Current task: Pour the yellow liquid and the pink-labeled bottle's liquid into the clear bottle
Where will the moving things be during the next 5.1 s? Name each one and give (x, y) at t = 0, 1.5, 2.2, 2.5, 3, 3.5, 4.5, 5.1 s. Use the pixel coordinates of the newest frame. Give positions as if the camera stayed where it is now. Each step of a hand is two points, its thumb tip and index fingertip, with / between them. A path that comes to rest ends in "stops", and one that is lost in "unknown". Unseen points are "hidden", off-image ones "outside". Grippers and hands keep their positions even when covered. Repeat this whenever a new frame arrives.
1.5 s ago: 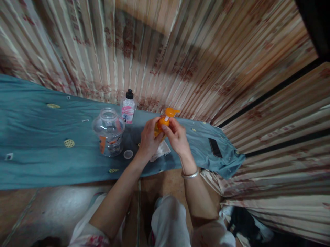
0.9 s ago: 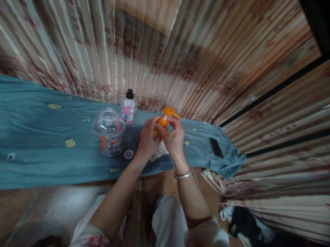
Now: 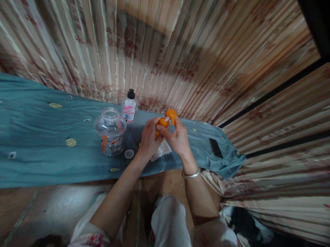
orange pump bottle of yellow liquid: (161, 128) (157, 132) stops
left hand: (165, 130)/(162, 120) (162, 142)/(150, 125) (159, 143)/(151, 128) stops
right hand: (159, 125)/(164, 118) (160, 126)/(160, 122) (159, 126)/(159, 122) (160, 128)/(158, 120) (161, 129)/(161, 125) (160, 129)/(162, 121) (159, 127)/(162, 124) (155, 122)/(164, 126)

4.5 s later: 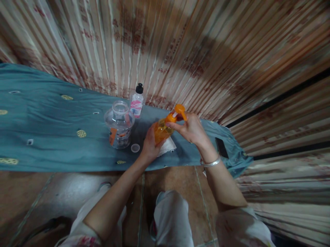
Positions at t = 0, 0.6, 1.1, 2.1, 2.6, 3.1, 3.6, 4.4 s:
right hand: (166, 123)/(170, 120) (163, 117)/(171, 122) (166, 123)/(167, 115) (169, 122)/(167, 116) (164, 122)/(171, 114) (165, 122)/(166, 115) (165, 123)/(169, 113) (167, 124)/(169, 116)

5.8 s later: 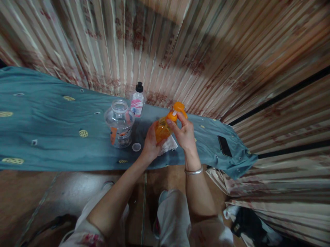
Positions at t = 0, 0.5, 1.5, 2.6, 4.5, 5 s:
orange pump bottle of yellow liquid: (164, 129) (164, 129) (165, 128) (172, 125) (185, 107) (189, 107)
left hand: (167, 138)/(159, 122) (166, 138)/(158, 122) (165, 139)/(158, 122) (152, 130)/(159, 130) (182, 119)/(178, 110) (185, 120)/(181, 109)
right hand: (168, 120)/(167, 114) (165, 120)/(170, 113) (164, 120)/(169, 113) (183, 106)/(180, 103) (188, 109)/(190, 98) (191, 109)/(196, 99)

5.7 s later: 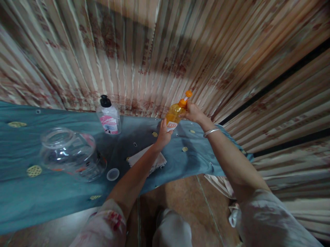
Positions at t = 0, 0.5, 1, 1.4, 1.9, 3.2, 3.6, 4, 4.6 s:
small pink-labeled bottle: (109, 119) (109, 119) (109, 119) (111, 120) (124, 131) (143, 156) stops
black bottle cap: (105, 102) (105, 102) (105, 102) (105, 102) (128, 112) (146, 148) (142, 147) (142, 148) (145, 151)
left hand: (173, 131)/(167, 117) (155, 159)/(151, 145) (142, 173)/(138, 156) (137, 169)/(129, 154) (138, 168)/(123, 151) (152, 165)/(135, 143) (149, 161)/(136, 144) (149, 162)/(136, 144) (149, 164)/(137, 145)
right hand: (178, 117)/(182, 105) (178, 122)/(190, 109) (140, 141)/(145, 130) (105, 122)/(119, 103) (120, 126)/(135, 118) (142, 146)/(147, 142) (140, 146)/(148, 141) (140, 148)/(147, 140) (143, 150)/(154, 145)

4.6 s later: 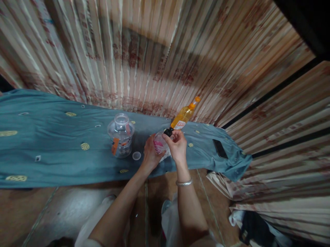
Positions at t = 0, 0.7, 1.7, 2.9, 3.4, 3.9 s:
right hand: (163, 135)/(170, 133) (167, 136)/(170, 132) (167, 137)/(170, 133) (167, 136)/(171, 132) (169, 136)/(169, 131) (170, 135)/(170, 130)

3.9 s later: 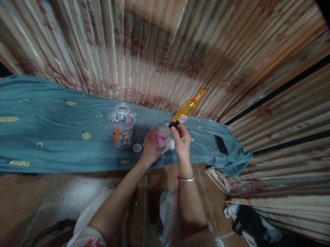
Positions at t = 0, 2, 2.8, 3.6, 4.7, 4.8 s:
small pink-labeled bottle: (163, 137) (161, 145) (157, 143) (170, 138) (170, 132) (171, 131)
black bottle cap: (174, 124) (143, 138) hidden hidden (139, 140) (139, 140)
left hand: (164, 144)/(158, 128) (163, 156)/(153, 137) (159, 154)/(149, 134) (166, 164)/(152, 138) (131, 143)/(118, 133) (130, 143)/(117, 134)
right hand: (172, 128)/(172, 123) (149, 137)/(143, 136) (154, 136)/(155, 133) (159, 151)/(163, 145) (161, 143)/(167, 139) (162, 143)/(167, 139)

